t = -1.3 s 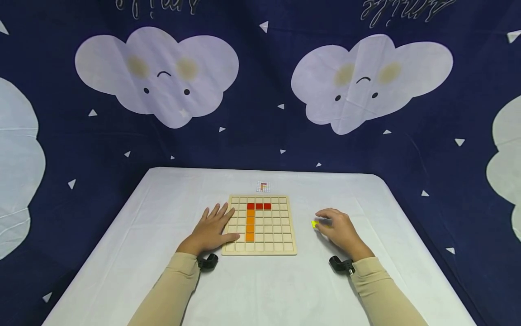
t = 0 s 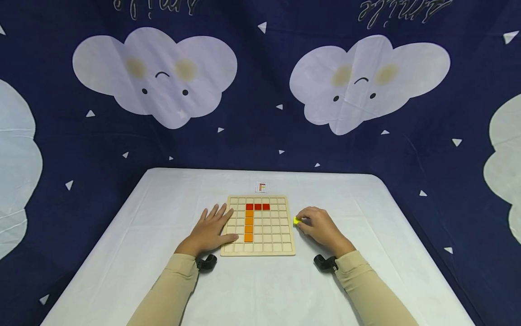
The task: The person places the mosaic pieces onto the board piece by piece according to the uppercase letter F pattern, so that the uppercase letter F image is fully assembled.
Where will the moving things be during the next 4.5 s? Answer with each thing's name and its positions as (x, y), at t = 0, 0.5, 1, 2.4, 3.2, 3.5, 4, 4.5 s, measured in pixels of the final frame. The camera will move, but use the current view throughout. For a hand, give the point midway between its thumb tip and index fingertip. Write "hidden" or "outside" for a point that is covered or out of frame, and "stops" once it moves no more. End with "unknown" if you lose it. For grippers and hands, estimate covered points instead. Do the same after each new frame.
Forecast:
yellow square mosaic tile: (296, 222) (272, 224) (259, 222) stops
right hand: (297, 222) (272, 224) (260, 223) (259, 223) (318, 227) (321, 231) (327, 232) (327, 231)

